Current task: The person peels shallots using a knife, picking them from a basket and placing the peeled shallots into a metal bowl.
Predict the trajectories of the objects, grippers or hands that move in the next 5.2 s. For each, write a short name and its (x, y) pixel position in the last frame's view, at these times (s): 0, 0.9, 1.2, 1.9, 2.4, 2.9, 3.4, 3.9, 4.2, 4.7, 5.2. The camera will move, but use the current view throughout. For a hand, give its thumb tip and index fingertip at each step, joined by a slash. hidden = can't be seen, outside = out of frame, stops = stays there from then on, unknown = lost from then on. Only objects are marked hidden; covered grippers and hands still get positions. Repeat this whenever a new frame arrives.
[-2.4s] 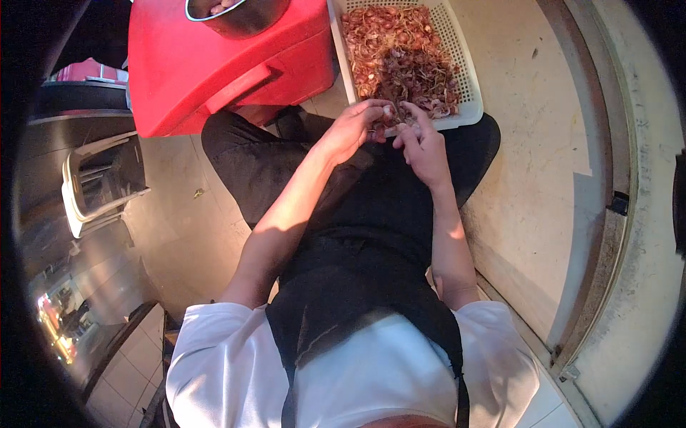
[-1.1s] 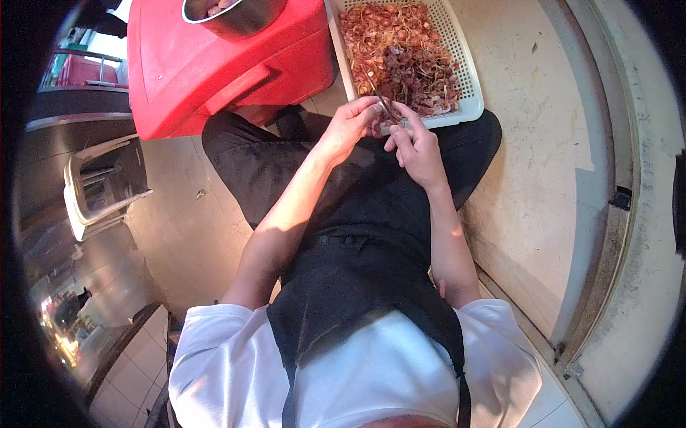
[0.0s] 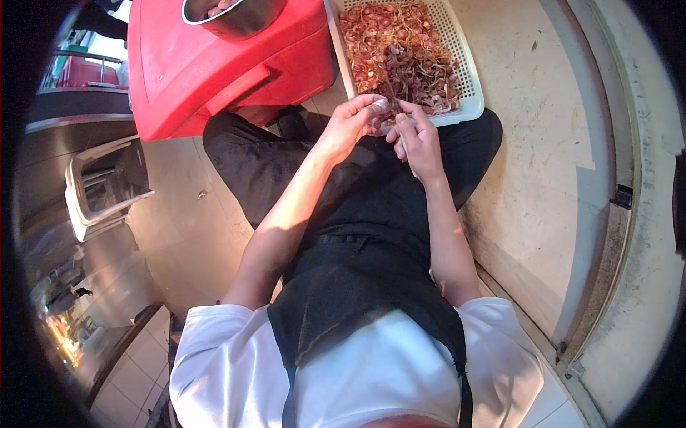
left hand: (377, 106)/(388, 101) (373, 109)/(385, 103) (372, 109)/(385, 104) (375, 112)/(384, 103) (374, 113)/(386, 104) (369, 107)/(381, 102) (372, 107)/(386, 107) (372, 106)/(383, 116) (373, 106)/(389, 111) (371, 106)/(385, 116) (372, 108)/(388, 111)
right hand: (400, 115)/(393, 103) (397, 120)/(391, 107) (393, 124)/(388, 109) (400, 120)/(393, 110) (404, 118)/(400, 107) (394, 129)/(394, 105) (397, 125)/(395, 108) (389, 129)/(388, 111) (399, 127)/(398, 113) (391, 129)/(391, 112) (396, 126)/(394, 116)

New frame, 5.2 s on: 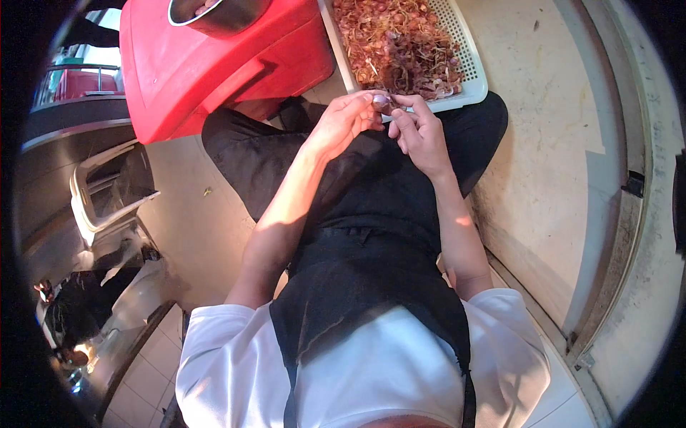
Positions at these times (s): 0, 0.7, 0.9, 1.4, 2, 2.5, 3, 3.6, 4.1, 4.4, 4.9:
white-handled knife: (394, 108) (402, 104) (401, 103) (412, 100) (387, 110) (390, 109) (394, 109) (408, 103) (407, 104) (406, 104) (401, 105)
small purple shallot: (381, 102) (382, 105) (381, 105) (378, 102) (374, 100) (376, 101) (377, 101) (376, 99) (368, 101) (364, 102) (369, 99)
left hand: (369, 95)/(387, 98) (378, 105)/(387, 97) (379, 104)/(386, 95) (374, 101)/(380, 91) (373, 100)/(373, 90) (373, 101)/(373, 92) (370, 104)/(376, 89) (370, 103)/(374, 88) (366, 104)/(371, 88) (364, 102)/(368, 92) (366, 98)/(373, 87)
right hand: (395, 112)/(393, 103) (402, 106)/(400, 98) (402, 107)/(398, 99) (413, 99)/(417, 85) (388, 119)/(388, 99) (391, 117)/(388, 102) (395, 112)/(388, 99) (410, 104)/(413, 94) (408, 104)/(408, 101) (407, 106)/(407, 100) (401, 108)/(403, 97)

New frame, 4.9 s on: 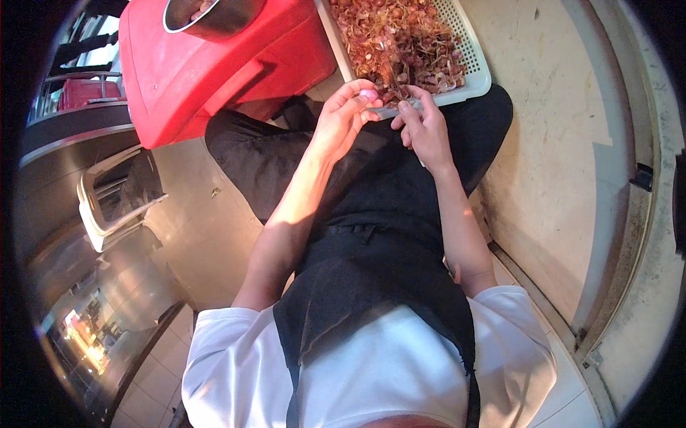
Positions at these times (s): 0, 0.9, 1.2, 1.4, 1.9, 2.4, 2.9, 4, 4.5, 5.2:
white-handled knife: (402, 101) (390, 103) (388, 105) (391, 105) (410, 97) (423, 95) (435, 99) (467, 103) (450, 96) (440, 76)
small purple shallot: (369, 95) (374, 96) (374, 98) (377, 98) (376, 101) (373, 103) (365, 116) hidden hidden hidden
left hand: (365, 94)/(372, 83) (370, 97)/(372, 85) (370, 99)/(373, 88) (370, 101)/(374, 87) (374, 104)/(377, 89) (370, 99)/(378, 96) (366, 115)/(367, 109) (404, 79)/(410, 96) (406, 69)/(406, 66) (387, 105)/(380, 87)
right hand: (402, 104)/(404, 92) (391, 110)/(391, 93) (388, 113)/(388, 95) (392, 111)/(389, 95) (412, 98)/(407, 87) (421, 99)/(420, 86) (439, 94)/(425, 103) (458, 102)/(453, 88) (445, 87)/(440, 87) (447, 61)/(436, 75)

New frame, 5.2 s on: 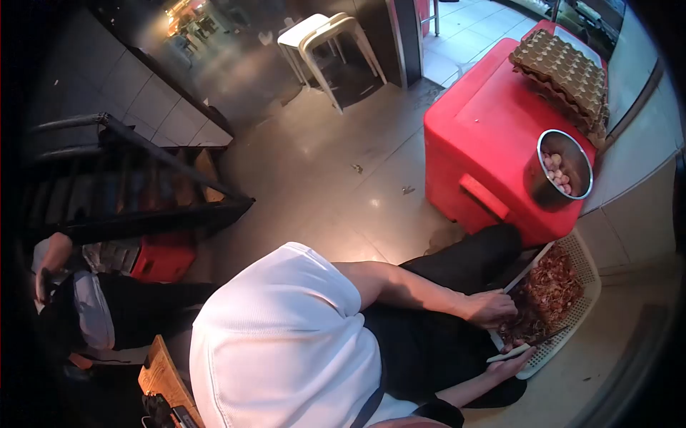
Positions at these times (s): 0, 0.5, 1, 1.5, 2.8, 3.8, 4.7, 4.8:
white-handled knife: (525, 348) (534, 330) hidden hidden (544, 325) (553, 329) (554, 335) (554, 336)
left hand: (499, 324)/(512, 317) (490, 321)/(493, 318) (476, 264)/(478, 266) (479, 267)/(479, 272) (543, 282)/(540, 298) (588, 179)/(585, 159) (536, 297)/(542, 296) (539, 289)/(545, 290)
right hand: (537, 348)/(525, 345) (547, 326)/(538, 322) (527, 254)/(524, 250) (514, 248)/(511, 244) (547, 319)/(547, 315) (554, 323)/(553, 321) (562, 329)/(563, 328) (562, 330)/(563, 330)

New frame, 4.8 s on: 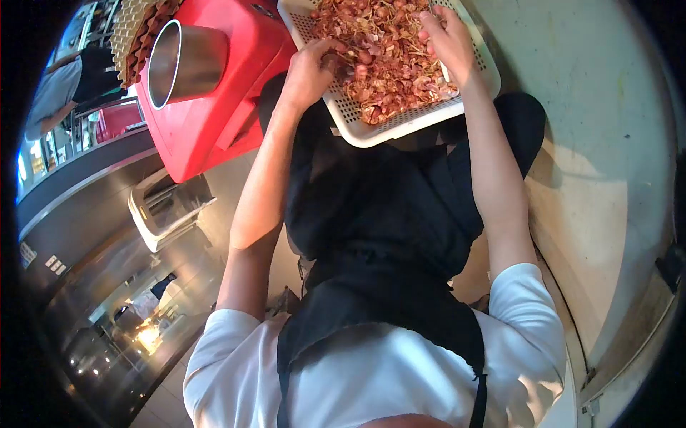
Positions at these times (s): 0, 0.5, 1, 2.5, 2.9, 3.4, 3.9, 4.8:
white-handled knife: (436, 26) (437, 26) (433, 22) (400, 78) (389, 85) (376, 89) (382, 91) (403, 99)
left hand: (335, 60)/(342, 49) (340, 75)/(344, 66) (363, 89)/(362, 81) (373, 97)/(384, 78) (370, 88)/(377, 74) (363, 81)/(370, 71) (364, 82)/(372, 75) (369, 90)/(378, 75)
right hand: (424, 14)/(434, 9) (420, 17)/(428, 11) (418, 18)/(430, 9) (383, 79)/(392, 70) (381, 82)/(383, 74) (369, 98)/(382, 81) (377, 99)/(387, 82) (399, 86)/(397, 85)

